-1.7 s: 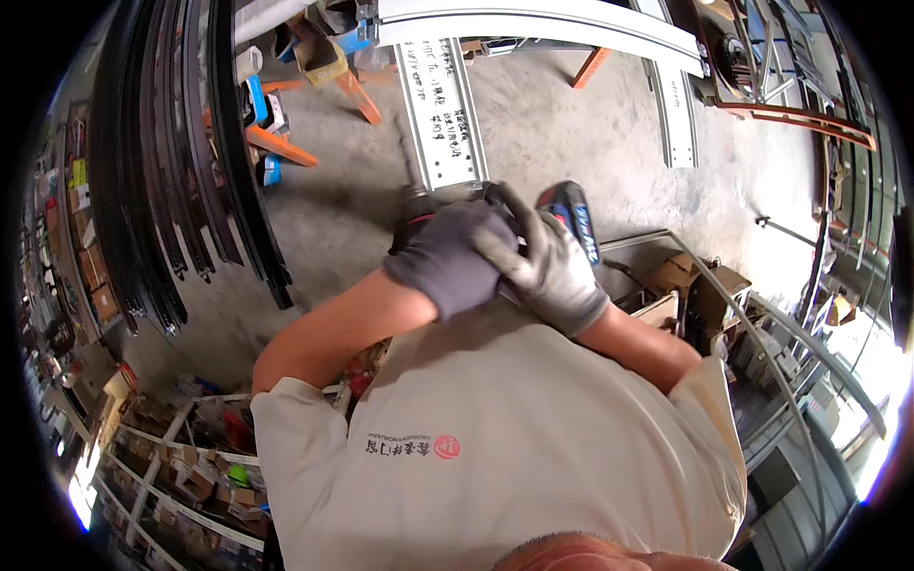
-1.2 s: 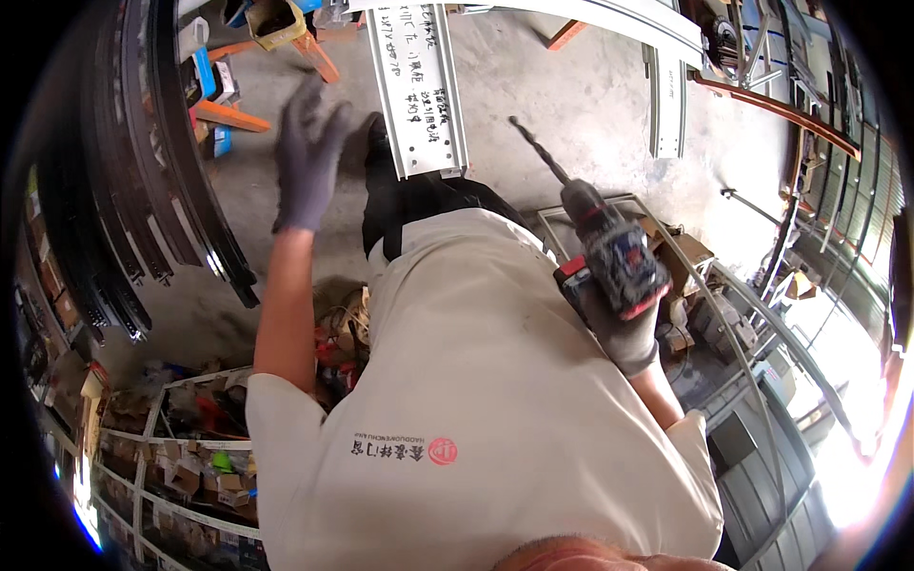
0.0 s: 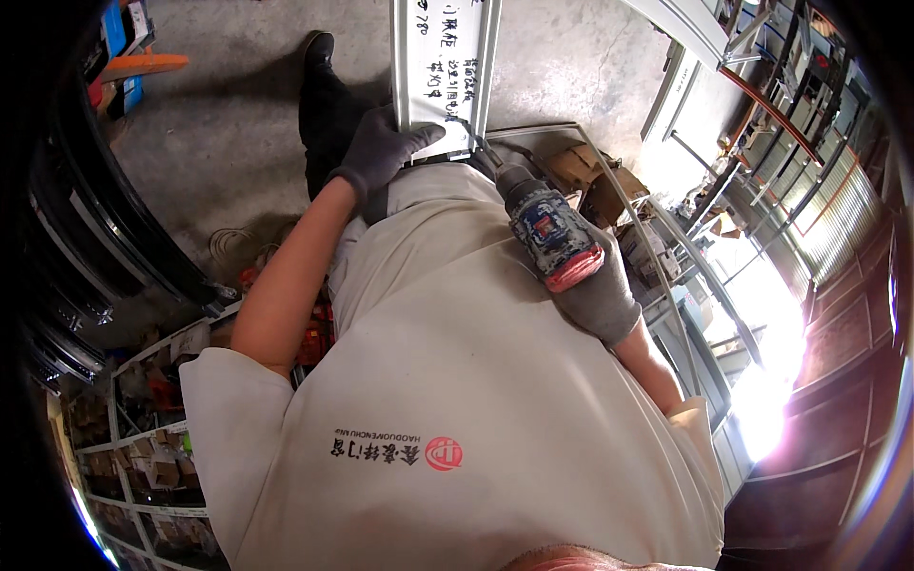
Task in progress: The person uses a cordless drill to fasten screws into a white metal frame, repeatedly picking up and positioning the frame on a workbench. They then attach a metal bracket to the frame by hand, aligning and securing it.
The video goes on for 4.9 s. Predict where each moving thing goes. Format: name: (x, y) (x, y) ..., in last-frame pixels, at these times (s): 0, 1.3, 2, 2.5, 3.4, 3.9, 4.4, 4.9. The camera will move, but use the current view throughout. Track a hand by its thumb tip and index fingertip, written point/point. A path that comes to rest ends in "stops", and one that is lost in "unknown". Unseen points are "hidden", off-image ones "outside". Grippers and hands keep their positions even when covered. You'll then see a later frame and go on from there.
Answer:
cordless drill: (551, 233) (549, 231) (555, 256) (588, 252) (160, 273) (111, 165) (93, 189) (131, 242)
thick twist drill bit: (473, 136) (470, 133) (493, 153) (539, 150) (86, 340) (89, 260) (81, 282) hidden
left hand: (443, 131)/(437, 118) (439, 132)/(433, 120) (436, 133)/(427, 119) (432, 209)/(430, 183) (266, 278)/(281, 252) (211, 292)/(228, 274) (208, 277)/(232, 258) (263, 211)/(282, 192)
right hand: (527, 259)/(534, 222) (528, 258)/(534, 222) (543, 286)/(546, 229) (570, 276)/(571, 241) (188, 262)/(119, 300) (116, 182)/(101, 216) (107, 205)/(86, 237) (416, 192)/(422, 182)

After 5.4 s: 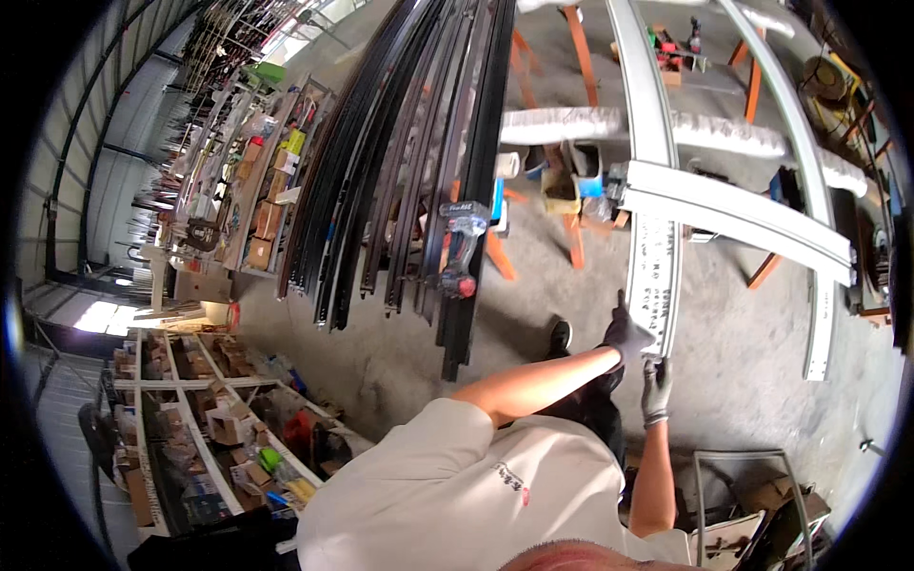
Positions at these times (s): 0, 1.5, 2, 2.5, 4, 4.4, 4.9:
long white metal profile with handwriting: (651, 143) (634, 117) (633, 131) (627, 276) (620, 296) (621, 289) (620, 282)
left hand: (654, 338)/(616, 291) (626, 318)/(608, 267) (623, 308)/(622, 302) (625, 321)/(618, 316) (627, 328)/(619, 321) (633, 339)/(615, 284) (633, 339)/(603, 283)
right hand: (651, 361)/(653, 357) (628, 345)/(629, 345) (626, 347)/(627, 343) (631, 360)/(627, 358) (630, 358)/(633, 352) stops

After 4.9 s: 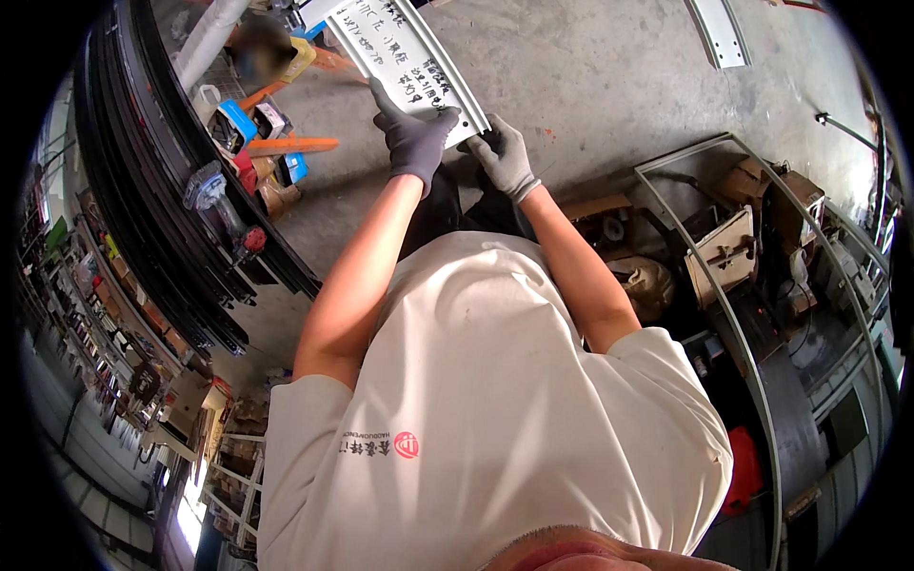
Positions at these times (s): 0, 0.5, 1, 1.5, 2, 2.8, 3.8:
cordless drill: (224, 210) (224, 210) (224, 210) (224, 210) (224, 210) (229, 249) (264, 308)
long white metal profile with handwriting: (404, 64) (402, 62) (400, 55) outside outside outside outside
left hand: (453, 114)/(369, 84) (450, 115)/(370, 82) (453, 117)/(370, 81) (436, 152)/(372, 123) (454, 140)/(393, 121) (264, 274)/(250, 268) (256, 335)/(243, 333)
right hand: (472, 139)/(470, 127) (468, 134)/(472, 132) (466, 128)/(465, 128) (454, 164)/(447, 166) (462, 157)/(459, 161) (461, 202)/(451, 187) (268, 333)/(253, 321)

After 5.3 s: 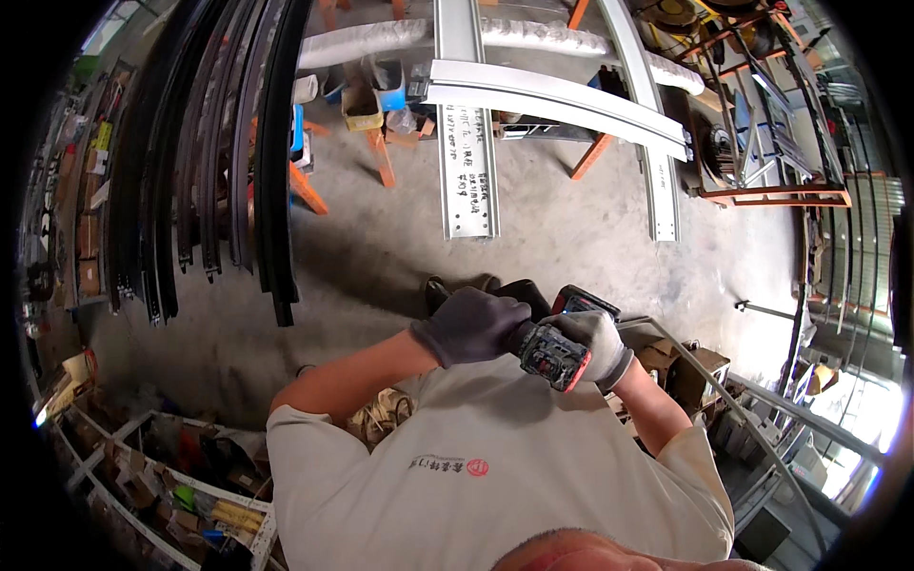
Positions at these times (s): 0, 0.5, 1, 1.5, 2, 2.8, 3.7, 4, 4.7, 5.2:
cordless drill: (554, 347) (645, 244) (601, 211) (581, 270) hidden hidden (586, 218) (599, 196) (645, 167) (717, 167)
left hand: (518, 335)/(512, 324) (569, 271)/(559, 261) (348, 176)/(357, 181) (407, 124)/(412, 122) (433, 95)/(436, 91) (443, 126)/(442, 127) (354, 155)/(355, 153) (377, 148)/(379, 137) (579, 67)/(576, 30) (720, 90)/(703, 79)
right hand: (541, 357)/(543, 332) (591, 304)/(578, 274) (588, 260)/(588, 249) (580, 306)/(573, 304) (617, 335)/(606, 331) (616, 323)/(606, 323) (580, 234)/(569, 217) (581, 202)/(571, 184) (560, 165)/(546, 125) (566, 144)/(572, 112)

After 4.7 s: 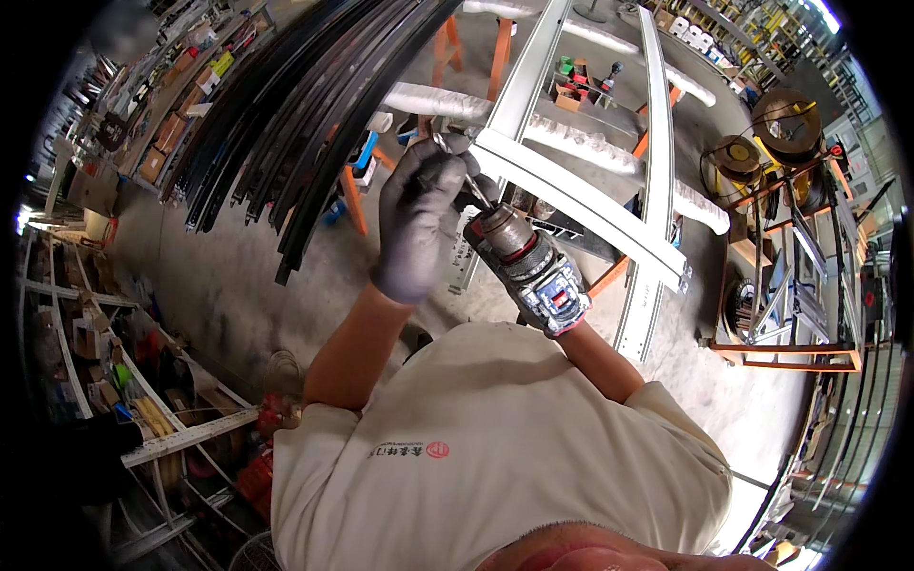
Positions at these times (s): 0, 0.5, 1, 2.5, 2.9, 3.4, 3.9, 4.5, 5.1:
cordless drill: (534, 271) (552, 273) (552, 260) (525, 236) (527, 258) (504, 303) (478, 329) (456, 286) (464, 296)
long white metal profile with handwriting: (511, 114) (511, 114) (511, 114) (511, 114) (511, 114) (511, 114) (511, 114) (454, 261) (462, 270)
thin drill bit: (466, 178) (516, 181) (542, 171) hidden hidden hidden hidden (436, 267) (440, 276)
left hand: (449, 170)/(460, 142) (576, 193)/(584, 188) (603, 241)/(594, 224) (516, 204)/(491, 136) (491, 227)/(492, 217) (472, 270)/(473, 264) (464, 302)/(461, 297) (429, 272)/(421, 269) (442, 282)/(442, 288)
right hand: (491, 260)/(493, 224) (507, 245)/(523, 219) (502, 235)/(515, 198) (523, 203)/(510, 188) (535, 232)/(510, 226) (488, 313)/(487, 269) (469, 348)/(472, 270) (449, 301)/(449, 272) (460, 307)/(461, 293)

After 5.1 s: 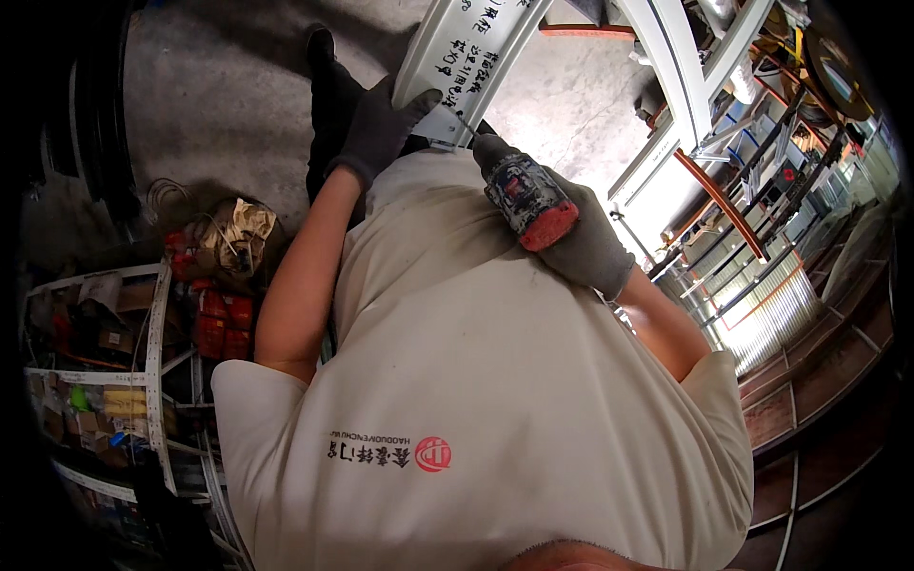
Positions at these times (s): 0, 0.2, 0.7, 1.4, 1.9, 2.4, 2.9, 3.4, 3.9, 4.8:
cordless drill: (524, 197) (521, 192) (519, 190) (523, 187) (522, 187) (523, 185) (524, 184) (524, 181) (522, 181) (583, 218)
long white metal profile with handwriting: (468, 64) (467, 65) (465, 66) (466, 64) (465, 64) (465, 63) (466, 65) (467, 63) (467, 60) (517, 28)
thin drill bit: (464, 123) (464, 122) (464, 121) (466, 118) (466, 118) (465, 118) (465, 119) (466, 118) (466, 118) (586, 123)
left hand: (439, 95)/(424, 86) (440, 94)/(424, 86) (439, 95)/(424, 86) (439, 94)/(424, 85) (441, 92)/(425, 84) (438, 92)/(425, 84) (440, 92)/(425, 85) (440, 92)/(422, 84) (440, 92)/(425, 85) (434, 139)/(451, 99)
right hand: (522, 227)/(513, 180) (513, 226)/(510, 177) (513, 217)/(508, 173) (517, 213)/(512, 177) (517, 214)/(512, 175) (514, 219)/(511, 175) (514, 218)/(510, 169) (514, 213)/(511, 168) (514, 214)/(509, 169) (543, 242)/(561, 208)

